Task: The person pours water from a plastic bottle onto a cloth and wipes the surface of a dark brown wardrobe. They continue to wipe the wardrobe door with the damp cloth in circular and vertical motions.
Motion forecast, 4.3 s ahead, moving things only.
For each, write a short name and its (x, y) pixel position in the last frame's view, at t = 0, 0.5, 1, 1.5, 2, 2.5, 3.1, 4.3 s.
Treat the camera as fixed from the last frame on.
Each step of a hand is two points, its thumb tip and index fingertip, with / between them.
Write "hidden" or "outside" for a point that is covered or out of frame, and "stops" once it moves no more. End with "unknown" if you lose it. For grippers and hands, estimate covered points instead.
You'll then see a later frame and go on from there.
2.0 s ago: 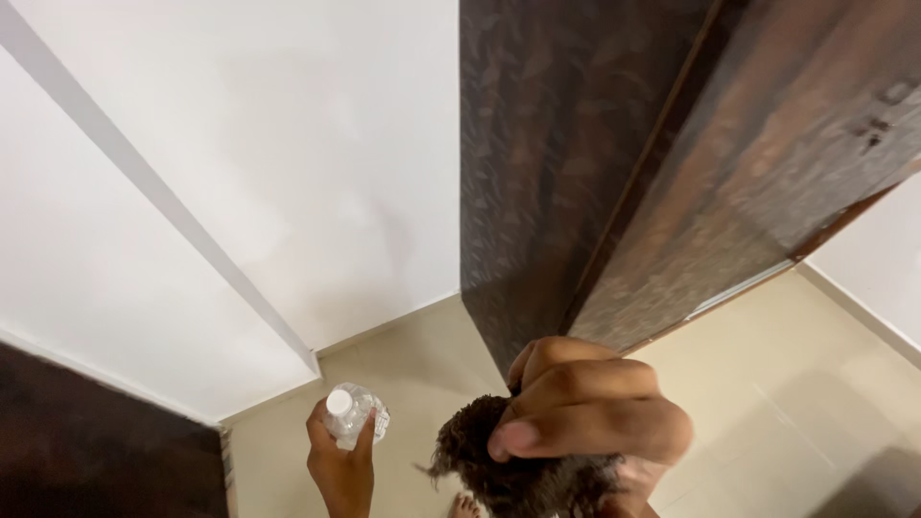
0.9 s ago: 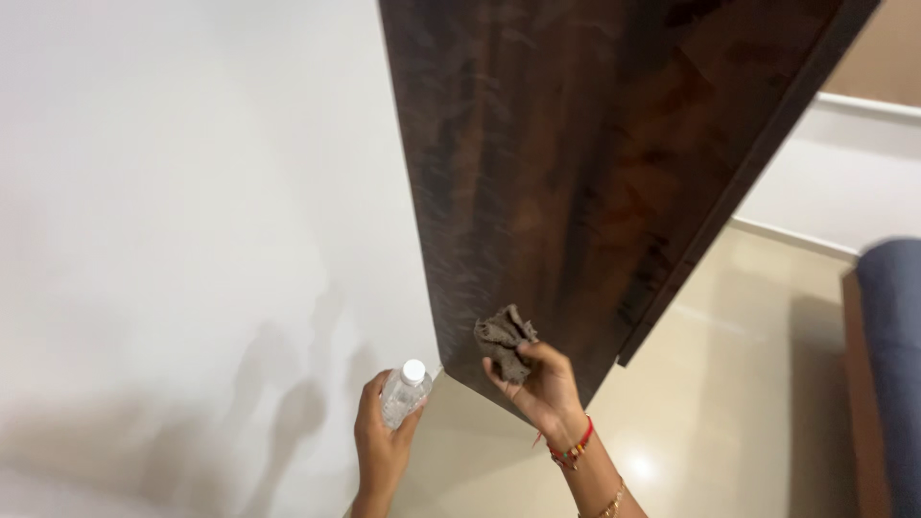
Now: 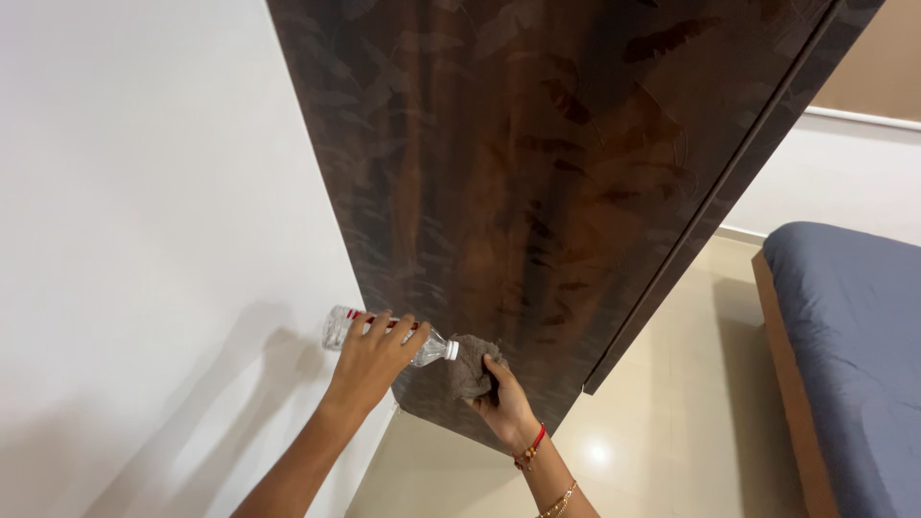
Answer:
clear plastic water bottle: (386, 338) (389, 306) (384, 308) (372, 316) (363, 322) (323, 385) (299, 449) hidden
gray-brown cloth: (473, 367) (457, 352) (450, 352) (448, 350) (443, 354) (396, 361) (341, 379) (528, 338)
left hand: (395, 344)/(419, 321) (401, 317)/(421, 300) (393, 312)/(414, 297) (379, 317)/(399, 303) (371, 327)/(383, 301) (337, 391)/(313, 364) (313, 452)/(286, 425) (399, 397)/(387, 376)
right hand: (488, 356)/(476, 353) (469, 345)/(456, 342) (465, 342)/(453, 340) (461, 343)/(449, 339) (455, 344)/(443, 340) (409, 351)/(399, 349) (352, 362)/(343, 362) (526, 341)/(544, 320)

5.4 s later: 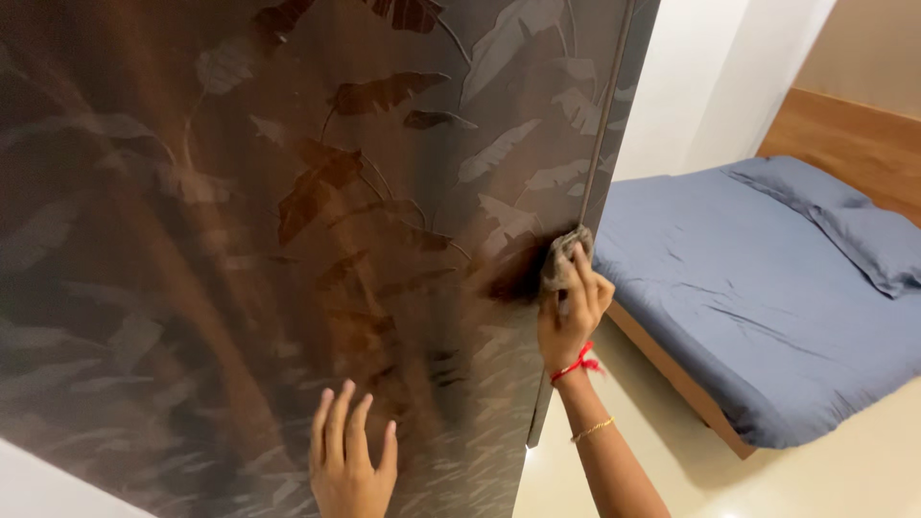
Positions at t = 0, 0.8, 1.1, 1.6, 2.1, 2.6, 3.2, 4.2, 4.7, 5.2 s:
gray-brown cloth: (568, 259) (519, 294) (496, 300) (535, 268) (533, 256) (493, 274) (454, 301) (474, 268) (493, 262) (562, 214)
left hand: (388, 420)/(367, 396) (399, 392)/(364, 350) (389, 396)/(349, 344) (397, 394)/(360, 336) (409, 387)/(382, 341) (403, 383)/(373, 338) (385, 383)/(342, 337) (374, 385)/(317, 343) (376, 385)/(320, 343) (368, 387)/(308, 346)
right hand: (533, 295)/(534, 275) (526, 315)/(506, 294) (508, 314)/(491, 296) (539, 292)/(527, 266) (520, 294)/(508, 274) (478, 302)/(476, 279) (463, 313)/(446, 301) (486, 287)/(467, 268) (500, 281)/(488, 260) (549, 253)/(539, 229)

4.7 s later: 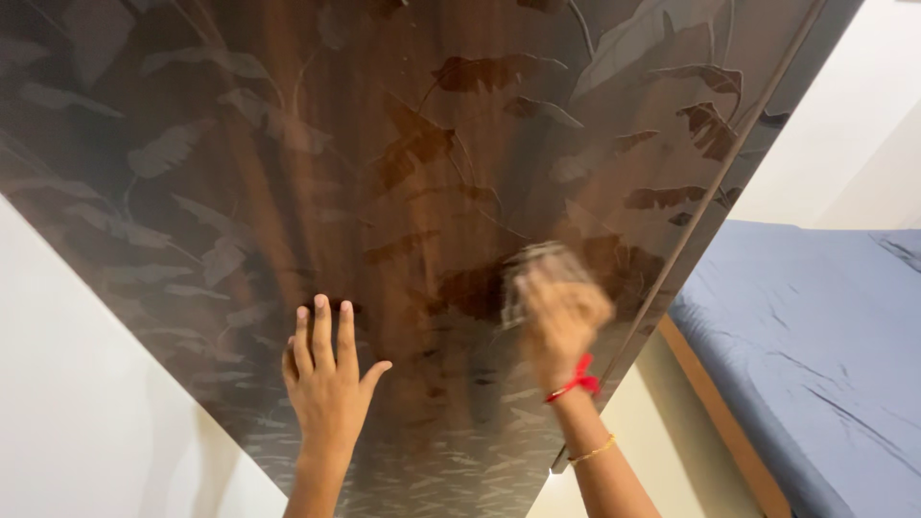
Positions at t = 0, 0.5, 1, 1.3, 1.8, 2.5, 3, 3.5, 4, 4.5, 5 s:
gray-brown cloth: (540, 276) (634, 246) (625, 241) (598, 270) (558, 270) (422, 301) (403, 314) (391, 299) (268, 287) (381, 273) (421, 275)
left hand: (387, 361)/(343, 305) (379, 360)/(331, 304) (375, 360)/(326, 303) (374, 360)/(326, 303) (377, 373)/(329, 332) (456, 339)/(446, 299) (451, 335)/(418, 300) (452, 332)/(413, 292) (353, 314)/(313, 280) (407, 291)/(400, 269) (457, 296)/(447, 263)
right hand: (541, 298)/(534, 273) (606, 284)/(602, 255) (613, 280)/(600, 252) (604, 300)/(585, 272) (537, 302)/(529, 280) (481, 350)/(470, 335) (490, 388)/(512, 334) (492, 392)/(503, 344) (497, 393)/(505, 351) (501, 391)/(509, 352) (506, 393)/(507, 355)

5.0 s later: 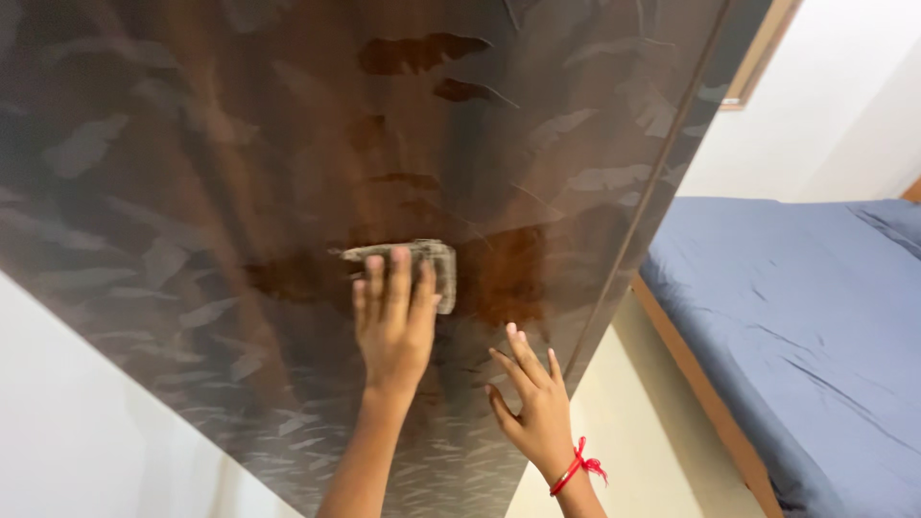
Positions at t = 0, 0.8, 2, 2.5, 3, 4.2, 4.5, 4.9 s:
gray-brown cloth: (407, 273) (463, 256) (357, 251) (449, 243) (382, 264) (113, 311) (152, 345) (85, 309)
left hand: (443, 294)/(432, 262) (473, 284)/(485, 257) (407, 266)/(393, 236) (430, 271)/(463, 240) (377, 289)/(382, 261) (144, 317)/(116, 295) (194, 343)/(158, 324) (141, 320)/(102, 299)
right hand: (492, 390)/(494, 352) (566, 346)/(575, 322) (583, 312)/(656, 265) (571, 312)/(642, 266) (506, 360)/(542, 315) (445, 393)/(457, 341) (439, 396)/(446, 347) (439, 395)/(446, 349)

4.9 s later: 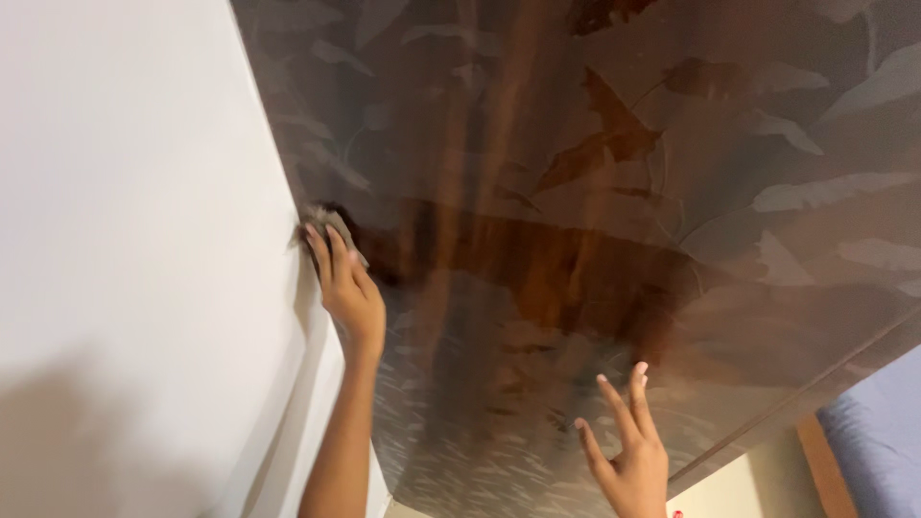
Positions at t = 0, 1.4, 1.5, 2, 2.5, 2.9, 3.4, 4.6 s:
gray-brown cloth: (330, 235) (561, 338) (536, 323) (597, 345) (596, 348) (453, 294) (383, 289) (553, 375)
left hand: (361, 257)/(341, 230) (561, 350)/(579, 337) (530, 333)/(543, 317) (595, 361)/(613, 345) (596, 367)/(609, 348) (486, 319)/(477, 293) (415, 309)/(404, 288) (550, 388)/(552, 374)
right hand: (580, 421)/(601, 380) (649, 442)/(688, 407) (653, 444)/(692, 402) (650, 455)/(675, 407) (629, 451)/(668, 405) (609, 441)/(659, 399) (601, 425)/(660, 395) (630, 426)/(663, 402)

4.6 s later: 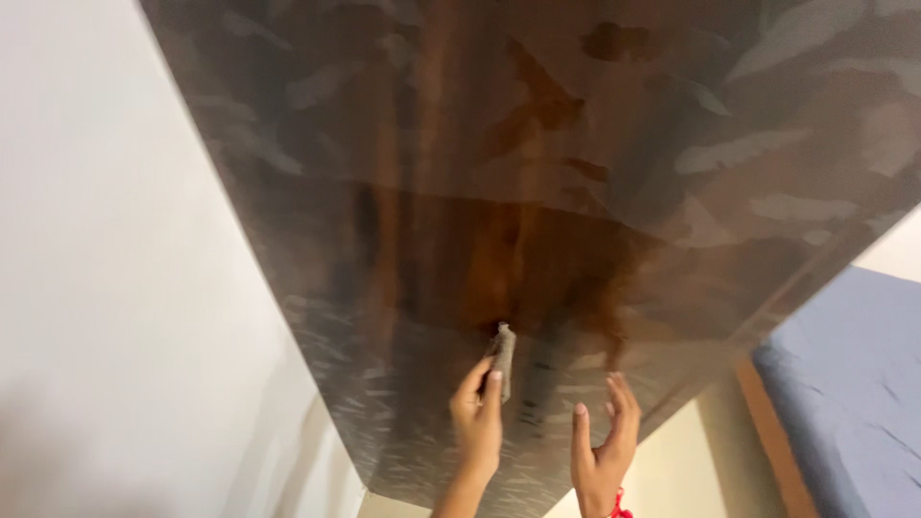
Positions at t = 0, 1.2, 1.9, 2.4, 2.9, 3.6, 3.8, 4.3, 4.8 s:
gray-brown cloth: (501, 360) (655, 356) (700, 358) (587, 362) (574, 362) (713, 345) (651, 369) (693, 334) (778, 305)
left hand: (497, 373)/(501, 359) (504, 401)/(486, 368) (490, 393)/(490, 338) (490, 390)/(490, 341) (487, 387)/(486, 341) (496, 387)/(498, 346) (497, 387)/(498, 346) (498, 387)/(500, 348) (504, 389)/(505, 348)
right hand: (575, 405)/(607, 378) (626, 378)/(644, 355) (663, 364)/(669, 360) (598, 372)/(605, 373) (582, 371)/(587, 367) (692, 363)/(692, 360) (655, 379)/(663, 377) (697, 342)/(693, 332) (752, 318)/(789, 292)

